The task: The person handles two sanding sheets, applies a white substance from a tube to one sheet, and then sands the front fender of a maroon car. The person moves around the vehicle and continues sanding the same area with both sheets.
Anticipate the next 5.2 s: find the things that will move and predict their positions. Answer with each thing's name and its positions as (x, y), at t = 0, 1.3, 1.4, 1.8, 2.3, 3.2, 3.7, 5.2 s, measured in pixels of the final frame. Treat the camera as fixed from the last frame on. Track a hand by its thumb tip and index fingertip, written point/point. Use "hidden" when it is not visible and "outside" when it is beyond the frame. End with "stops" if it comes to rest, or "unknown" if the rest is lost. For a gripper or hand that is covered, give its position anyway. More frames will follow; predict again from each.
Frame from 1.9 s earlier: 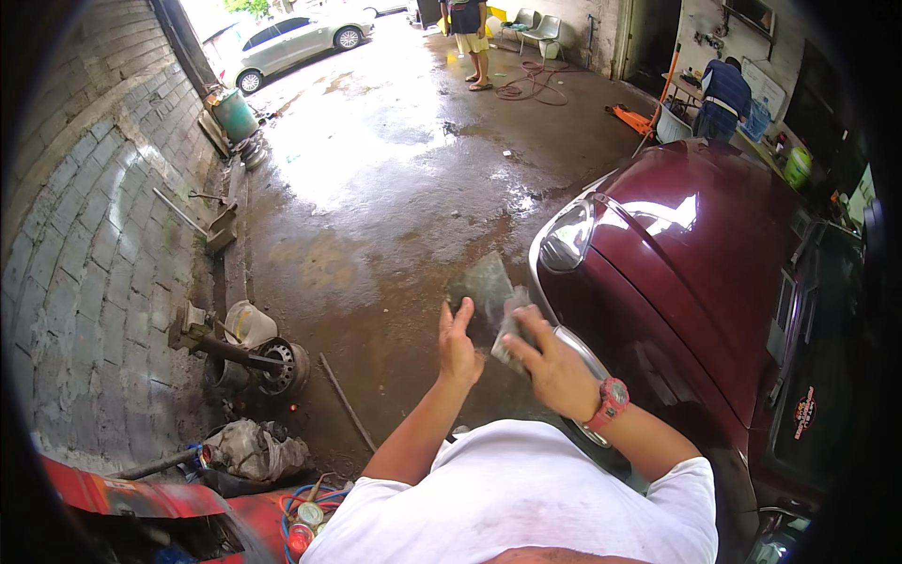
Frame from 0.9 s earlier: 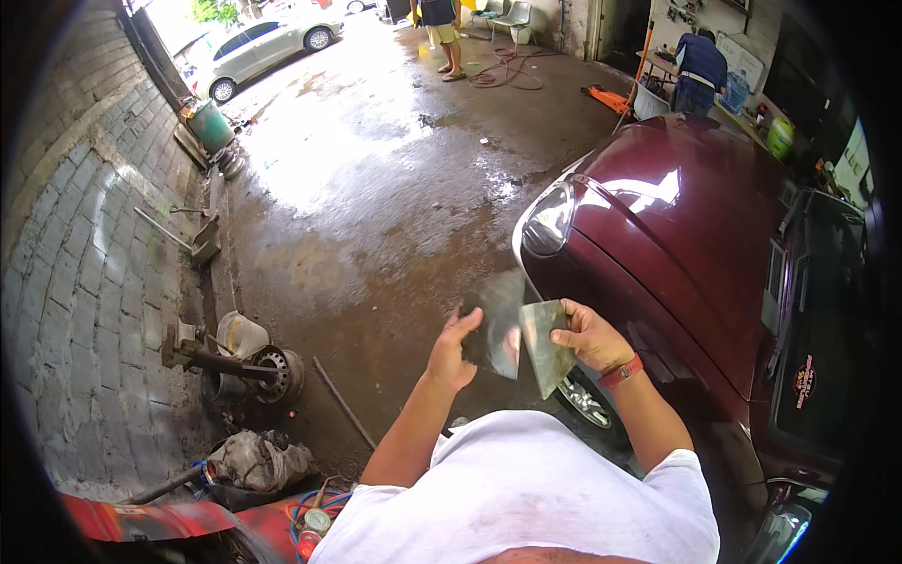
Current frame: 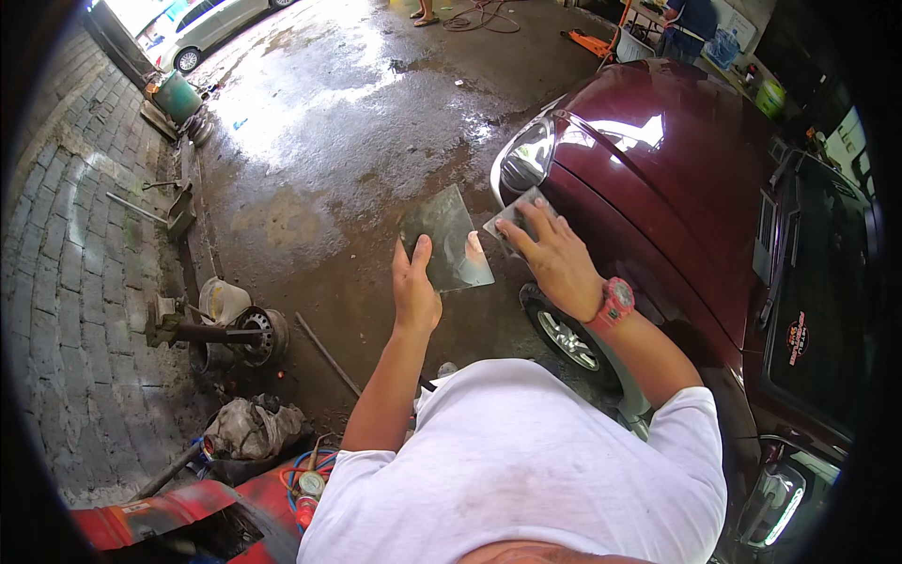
thin rectangular metal putty spreader: (445, 243) (433, 235) (435, 234) (456, 260) (429, 243) (459, 240) (461, 240) (478, 188)
thin rectangular metal putty spreader: (519, 221) (499, 261) (492, 289) (524, 281) (509, 255) (521, 233) (517, 230) (507, 226)
left hand: (421, 236)/(415, 217) (408, 234)/(398, 217) (408, 232)/(394, 216) (440, 248)/(452, 229) (406, 243)/(400, 235) (448, 235)/(439, 225) (442, 235)/(439, 217) (463, 185)/(466, 177)
right hand: (535, 251)/(501, 222) (511, 258)/(502, 223) (498, 285)/(485, 252) (528, 271)/(520, 248) (520, 288)/(480, 270) (519, 278)/(482, 257) (537, 261)/(514, 226) (501, 269)/(474, 231)

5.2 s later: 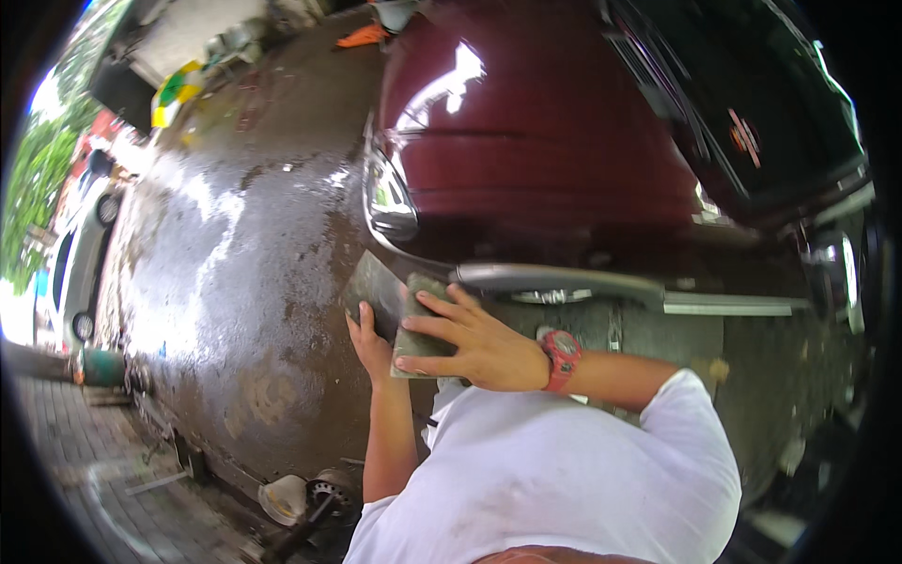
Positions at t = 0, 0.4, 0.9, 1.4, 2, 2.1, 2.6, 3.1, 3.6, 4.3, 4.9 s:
thin rectangular metal putty spreader: (375, 293) (391, 316) (437, 334) (488, 346) (500, 311) (500, 311) (479, 314) (473, 316) (462, 322) stops
thin rectangular metal putty spreader: (426, 326) (447, 339) (491, 378) (537, 366) (537, 337) (536, 336) (507, 343) (514, 337) (532, 317) (535, 286) (534, 284)
left hand: (361, 307)/(358, 291) (376, 320)/(375, 303) (424, 330)/(423, 319) (484, 337)/(482, 332) (491, 309)/(490, 301) (492, 308)/(491, 299) (472, 313)/(473, 304) (464, 315)/(461, 303) (453, 316)/(454, 310) stops
right hand: (454, 361)/(404, 363) (457, 371)/(423, 350) (489, 411)/(463, 395) (528, 385)/(536, 362) (538, 345)/(542, 332) (531, 345)/(533, 332) (498, 359)/(495, 348) (503, 350)/(500, 340) (515, 324)/(513, 314) (517, 292)/(510, 287) (516, 292)/(508, 287)

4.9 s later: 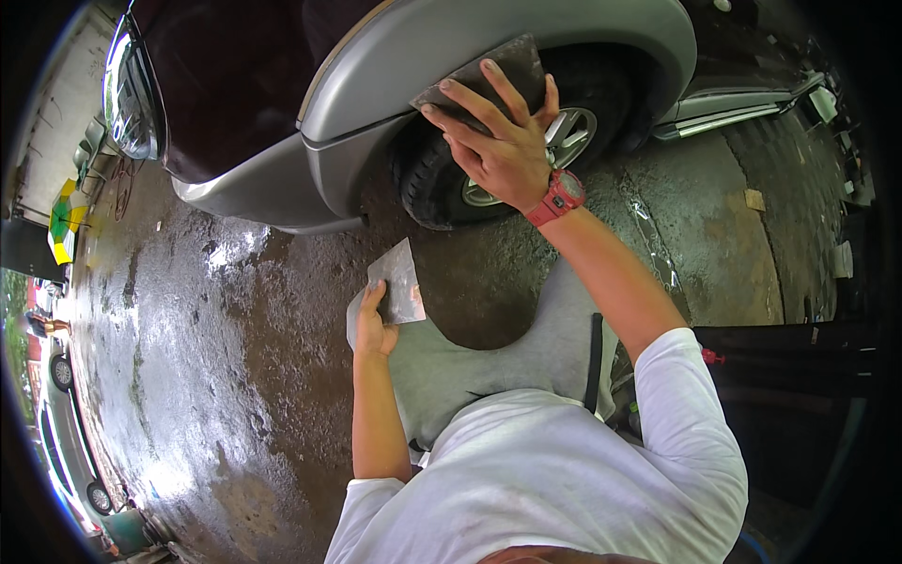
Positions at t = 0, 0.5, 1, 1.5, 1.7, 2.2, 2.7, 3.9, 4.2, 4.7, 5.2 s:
thin rectangular metal putty spreader: (397, 283) (398, 281) (398, 283) (399, 283) (396, 285) (397, 283) (397, 282) (395, 283) (396, 281) (451, 285) (427, 256)
thin rectangular metal putty spreader: (482, 90) (479, 89) (501, 87) (504, 91) (518, 76) (516, 77) (536, 69) (556, 73) (541, 80) (503, 265) (478, 274)
right hand: (456, 136)/(429, 120) (454, 136)/(428, 118) (469, 126)/(449, 108) (474, 126)/(456, 104) (482, 113)/(469, 87) (483, 112)/(469, 87) (495, 101)/(485, 77) (514, 101)/(513, 69) (510, 117)/(508, 84) (515, 281)/(497, 252) (504, 308)/(465, 287)

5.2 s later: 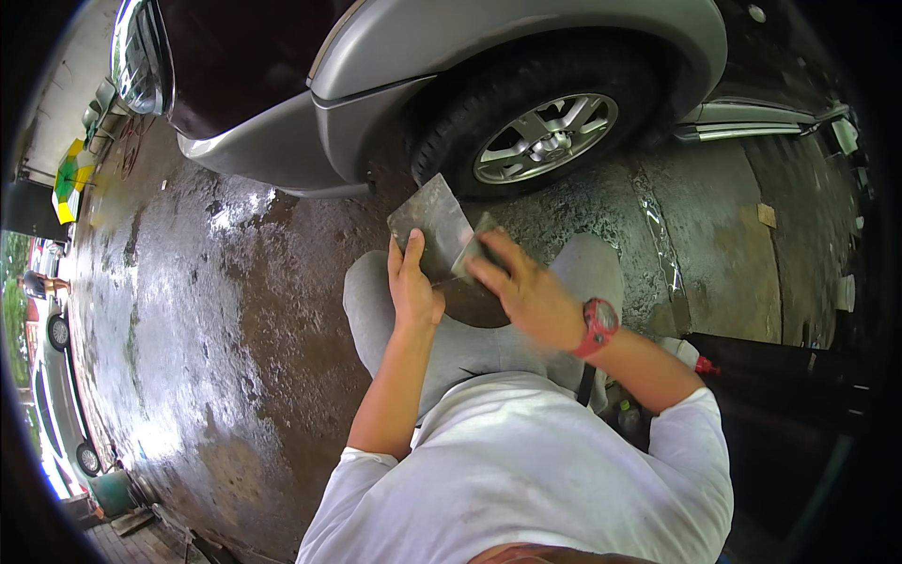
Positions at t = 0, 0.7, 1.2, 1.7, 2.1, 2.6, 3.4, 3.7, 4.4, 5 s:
thin rectangular metal putty spreader: (431, 228) (394, 230) (445, 250) (445, 252) stops
thin rectangular metal putty spreader: (482, 251) (534, 213) (515, 85) (505, 59) (506, 59) (504, 60) (498, 62) (525, 59) (523, 57) (546, 52)
left hand: (414, 230)/(409, 217) (378, 233)/(374, 224) (431, 244)/(432, 235) (432, 246)/(433, 236) stops
right hand: (505, 288)/(468, 263) (544, 238)/(528, 203) (481, 123)/(466, 97) (470, 99)/(448, 81) (474, 100)/(453, 82) (473, 102)/(450, 82) (466, 103)/(444, 85) (486, 95)/(469, 75) (486, 91)/(471, 63) (508, 82)/(500, 56)

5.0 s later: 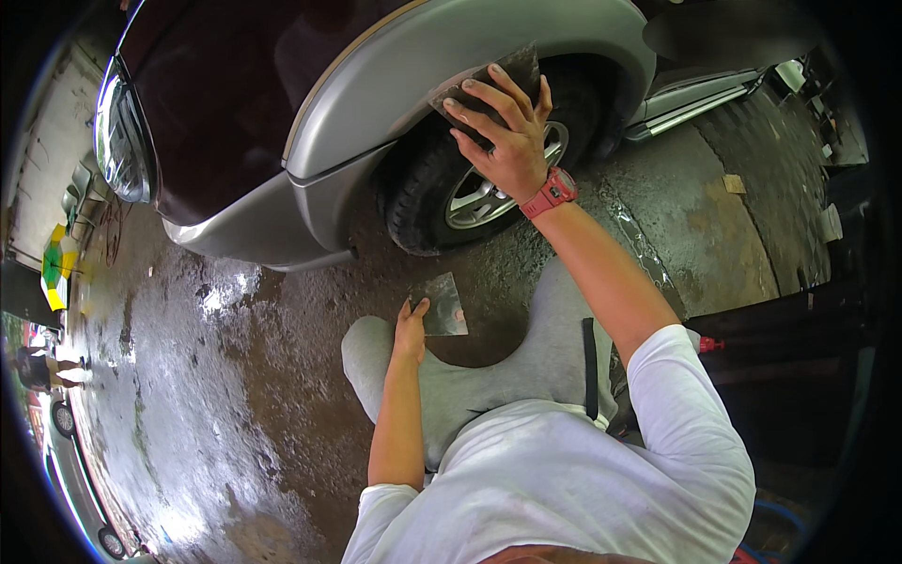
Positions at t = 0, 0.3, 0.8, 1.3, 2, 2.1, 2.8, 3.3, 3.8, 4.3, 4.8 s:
thin rectangular metal putty spreader: (438, 306) (439, 306) (440, 305) (437, 307) (430, 307) (443, 304) (439, 249) (443, 215) (402, 295) (392, 313) (393, 311)
thin rectangular metal putty spreader: (488, 96) (505, 93) (498, 97) (514, 91) (541, 253) (514, 264) (524, 248) (542, 226) (597, 134) (529, 82) (555, 131)
left hand: (425, 300)/(421, 292) (425, 301)/(420, 291) (424, 300)/(419, 291) (422, 303)/(419, 294) (414, 302)/(403, 292) (424, 301)/(408, 289) (428, 243)/(411, 228) (424, 221)/(399, 206) (382, 298)/(379, 290) (379, 317)/(379, 308) (376, 316)/(376, 309)
right hand: (459, 131)/(448, 110) (469, 125)/(461, 95) (465, 132)/(459, 103) (476, 122)/(475, 91) (539, 254)/(533, 228) (517, 284)/(506, 256) (536, 278)/(513, 255) (550, 269)/(519, 254) (607, 128)/(615, 77) (513, 62)/outside (562, 95)/(566, 60)

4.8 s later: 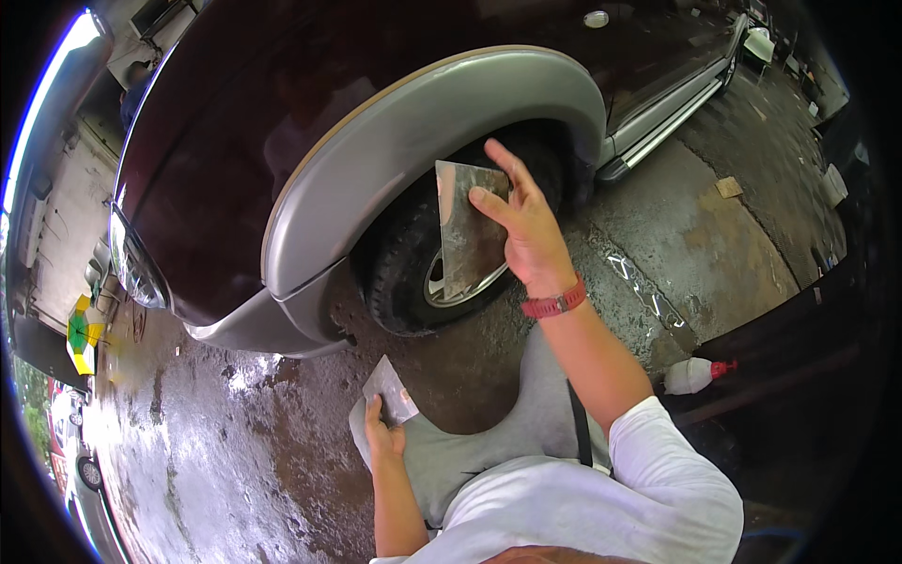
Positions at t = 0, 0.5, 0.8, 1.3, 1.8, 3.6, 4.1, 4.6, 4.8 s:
thin rectangular metal putty spreader: (472, 226) (434, 187) (416, 212) (539, 213) (479, 103) (492, 94) (495, 92) (468, 124) (467, 115)
right hand: (464, 194)/(478, 145) (411, 167)/(449, 76) (412, 184)/(411, 138) (605, 192)/(550, 173) (459, 138)/(445, 112) (469, 122)/(460, 94) (471, 114)/(466, 83) (467, 171)/(447, 131) (466, 163)/(447, 125)

